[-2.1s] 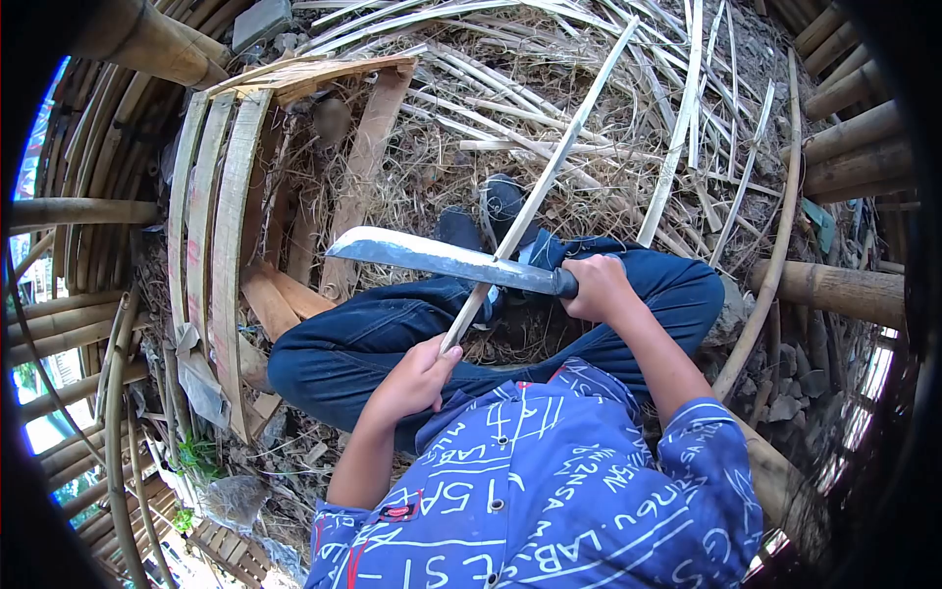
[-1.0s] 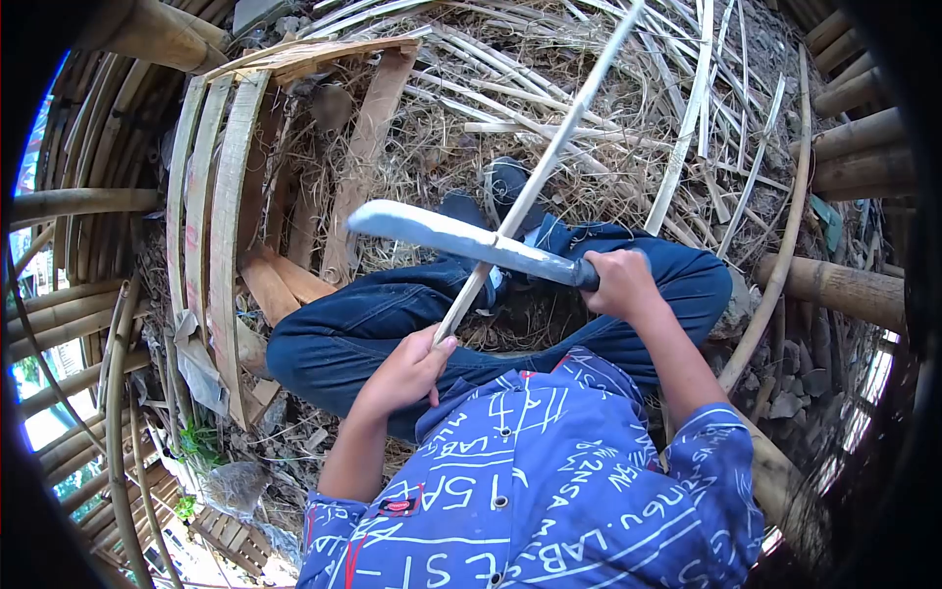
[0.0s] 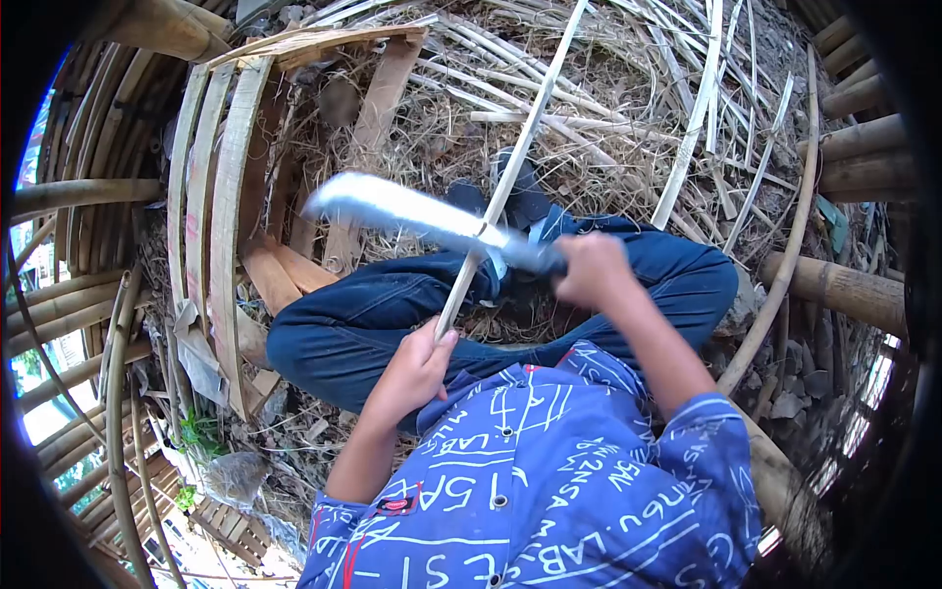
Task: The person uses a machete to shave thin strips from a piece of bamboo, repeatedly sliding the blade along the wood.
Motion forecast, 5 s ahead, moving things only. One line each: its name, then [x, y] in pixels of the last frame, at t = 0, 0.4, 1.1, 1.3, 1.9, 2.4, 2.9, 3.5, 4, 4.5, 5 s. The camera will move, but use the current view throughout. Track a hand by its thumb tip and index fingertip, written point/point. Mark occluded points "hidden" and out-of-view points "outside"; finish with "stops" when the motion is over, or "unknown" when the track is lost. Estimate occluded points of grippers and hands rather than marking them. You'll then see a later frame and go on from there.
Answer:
machete: [449, 225] [647, 104] [445, 216] [454, 217] [533, 134] [526, 136] [624, 103] [468, 182] [415, 292] [545, 158] [475, 212]
long bamboo strip: [514, 165] [494, 198] [504, 172] [509, 177] [496, 174] [495, 184] [478, 195] [501, 200] [520, 207] [513, 228] [503, 218]
left hand: [459, 325]/[459, 338] [421, 380]/[427, 387] [442, 351]/[443, 360] [443, 358]/[442, 366] [416, 374]/[423, 376] [404, 400]/[408, 403] [386, 413]/[391, 417] [446, 406]/[433, 410] [489, 389]/[469, 387] [459, 413]/[457, 407] [472, 406]/[448, 403]
right hand: [562, 271]/[565, 255] [676, 183]/[681, 178] [549, 267]/[550, 254] [567, 249]/[565, 235] [605, 203]/[608, 193] [614, 183]/[616, 173] [656, 181]/[658, 178] [533, 298]/[547, 290] [523, 346]/[529, 330] [614, 227]/[620, 221] [576, 299]/[573, 282]

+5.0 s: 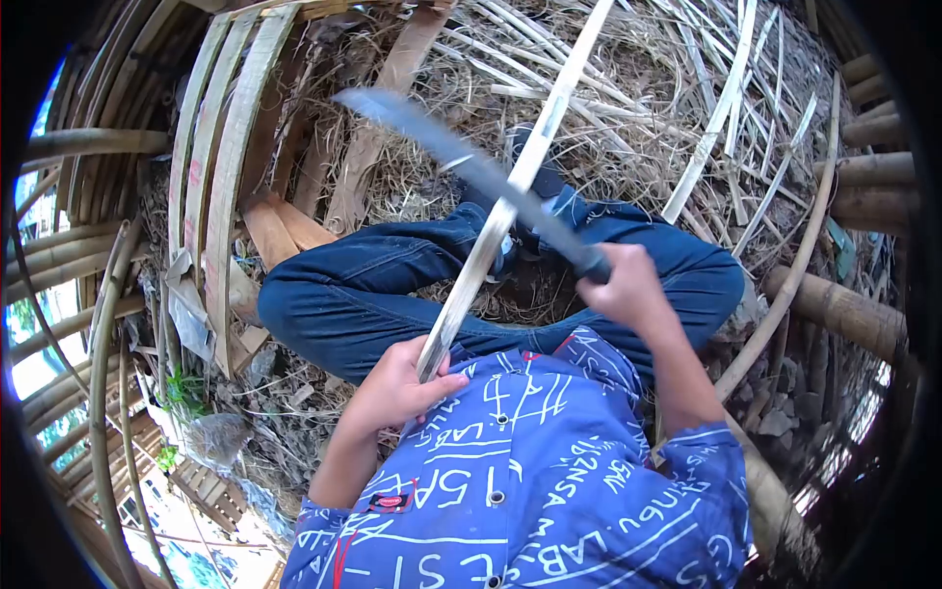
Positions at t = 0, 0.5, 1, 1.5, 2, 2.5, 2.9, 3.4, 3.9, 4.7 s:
machete: [489, 177] [434, 255] [564, 122] [424, 257] [623, 103] [403, 293] [521, 151] [589, 101] [411, 262] [547, 120]
long bamboo strip: [518, 183] [534, 176] [531, 185] [533, 184] [530, 203] [535, 196] [531, 203] [523, 200] [518, 179] [511, 187]
left hand: [466, 377]/[441, 371] [488, 343]/[471, 347] [476, 352]/[467, 347] [471, 342]/[467, 338] [457, 376]/[453, 372] [468, 358]/[465, 349] [464, 362]/[456, 360] [442, 377]/[436, 372] [447, 339]/[440, 337] [438, 359]/[432, 359]
right hand: [584, 277]/[582, 260] [551, 297]/[559, 289] [626, 213]/[629, 208] [549, 298]/[555, 289] [662, 174]/[668, 175] [526, 335]/[531, 323] [599, 227]/[606, 221] [642, 167]/[650, 166] [530, 321]/[532, 312] [617, 193]/[622, 188]

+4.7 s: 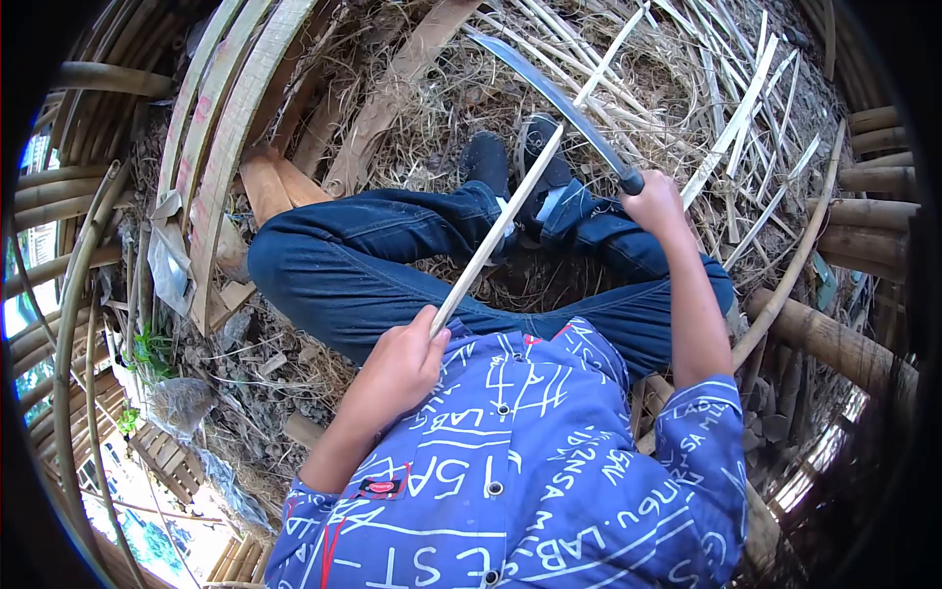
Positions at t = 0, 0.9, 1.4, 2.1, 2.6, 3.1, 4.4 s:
machete: [571, 112] [584, 110] [616, 94] [537, 133] [611, 97] [636, 98] [411, 236]
long bamboo strip: [540, 163] [548, 169] [550, 176] [550, 173] [533, 187] [511, 185] [606, 156]
left hand: [444, 328]/[436, 328] [451, 335]/[443, 332] [438, 342]/[431, 338] [439, 340]/[429, 337] [398, 375]/[391, 370] [352, 379]/[345, 380] [453, 361]/[435, 357]
right hand: [629, 191]/[632, 187] [634, 182]/[643, 179] [644, 169]/[651, 172] [599, 214]/[602, 207] [651, 161]/[659, 159] [669, 156]/[679, 153] [530, 298]/[533, 262]

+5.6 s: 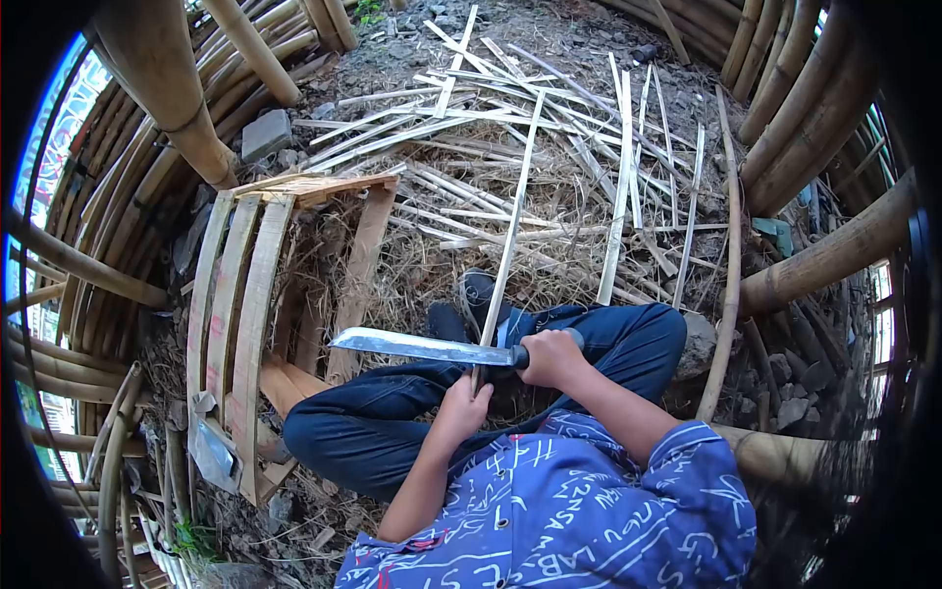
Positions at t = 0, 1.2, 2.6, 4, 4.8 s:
machete: [439, 350] [451, 341] [460, 304] [448, 303] [428, 387]
left hand: [489, 382]/[481, 376] [499, 393]/[485, 392] [485, 400]/[475, 397] [490, 408]/[475, 406] [503, 419]/[486, 409]
right hand: [522, 364]/[530, 353] [536, 364]/[539, 355] [539, 317]/[545, 305] [525, 341]/[532, 334] [524, 389]/[528, 376]

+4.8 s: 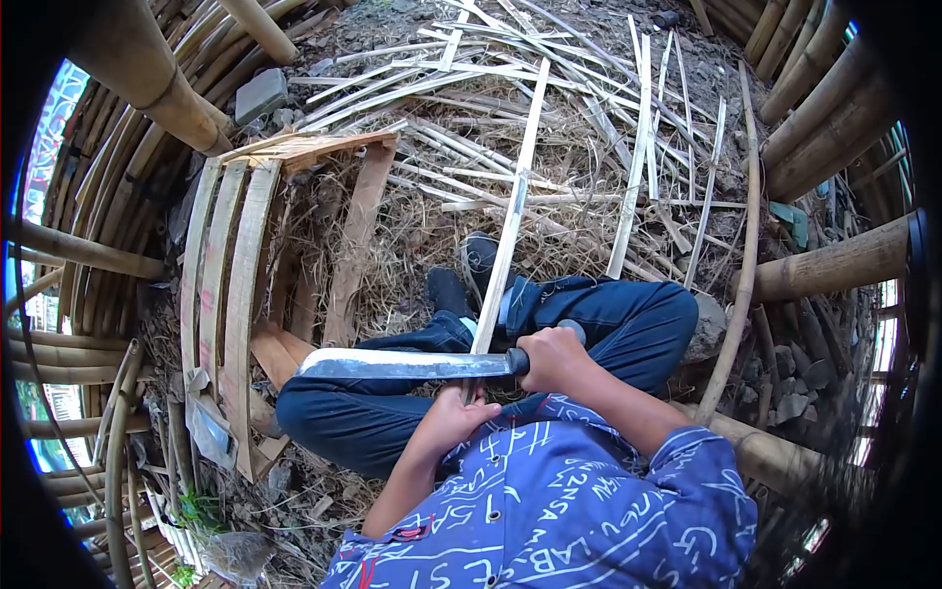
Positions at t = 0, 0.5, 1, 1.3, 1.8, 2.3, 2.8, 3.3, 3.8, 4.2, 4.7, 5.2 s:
machete: [424, 365] [424, 364] [427, 360] [434, 356] [456, 337] [462, 333] [461, 334] [419, 337] [475, 287] [476, 292] [458, 248] [596, 199]
long bamboo strip: [512, 221] [511, 223] [507, 224] [503, 226] [495, 228] [490, 230] [482, 231] [476, 226] [445, 231] [454, 232] [478, 234] [349, 213]
left hand: [502, 404]/[484, 392] [499, 405]/[481, 394] [497, 403]/[480, 393] [495, 404]/[478, 392] [487, 409]/[469, 394] [482, 414]/[465, 394] [473, 412]/[453, 395] [488, 407]/[466, 391] [450, 413]/[431, 398] [457, 419]/[436, 401] [472, 426]/[450, 407] [386, 425]/[360, 409]
right hand: [525, 371]/[530, 357] [525, 364]/[530, 351] [529, 361]/[534, 347] [535, 355]/[538, 342] [552, 342]/[556, 329] [558, 334]/[562, 322] [556, 338]/[561, 326] [518, 339]/[521, 327] [556, 299]/[565, 288] [564, 306]/[572, 297] [543, 264]/[548, 251] [640, 262]/[646, 262]

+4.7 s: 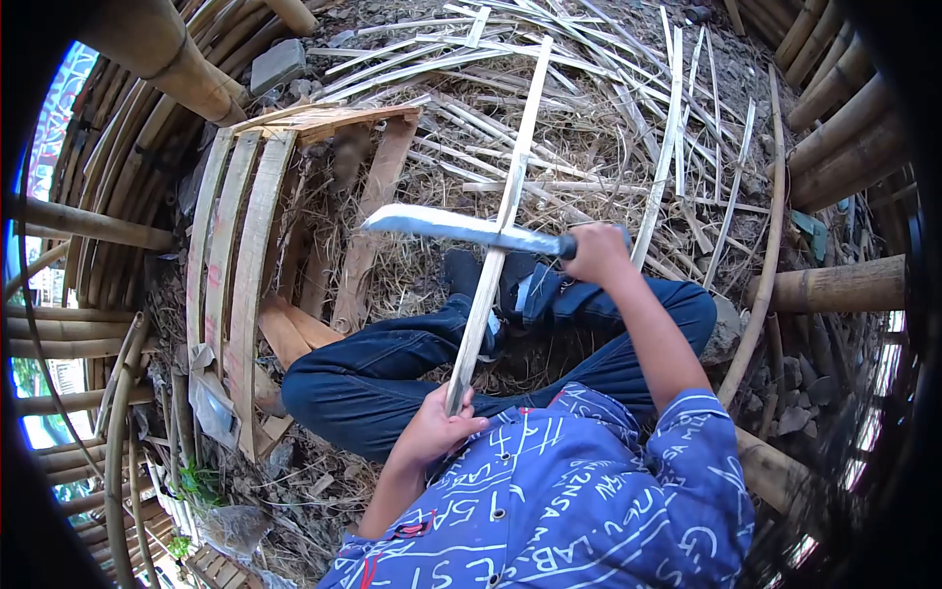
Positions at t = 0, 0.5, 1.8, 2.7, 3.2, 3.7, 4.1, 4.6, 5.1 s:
machete: [480, 231] [625, 191] [437, 334] [557, 173] [424, 345] [448, 314] [541, 178] [440, 337] [516, 189]
long bamboo strip: [505, 219] [368, 190] [541, 209] [534, 227] [539, 217] [533, 225] [531, 234] [535, 220] [533, 237]
left hand: [486, 420]/[465, 399] [397, 416]/[371, 398] [505, 374]/[502, 380] [495, 404]/[485, 411] [520, 402]/[501, 391] [510, 407]/[491, 398] [511, 427]/[490, 417] [514, 410]/[491, 400] [509, 431]/[487, 420]
right hand: [568, 254]/[573, 242] [665, 260]/[671, 261] [539, 353]/[546, 343] [618, 220]/[628, 216] [535, 375]/[538, 363] [555, 332]/[561, 322] [608, 223]/[616, 219] [548, 359]/[552, 348] [593, 243]/[598, 235]

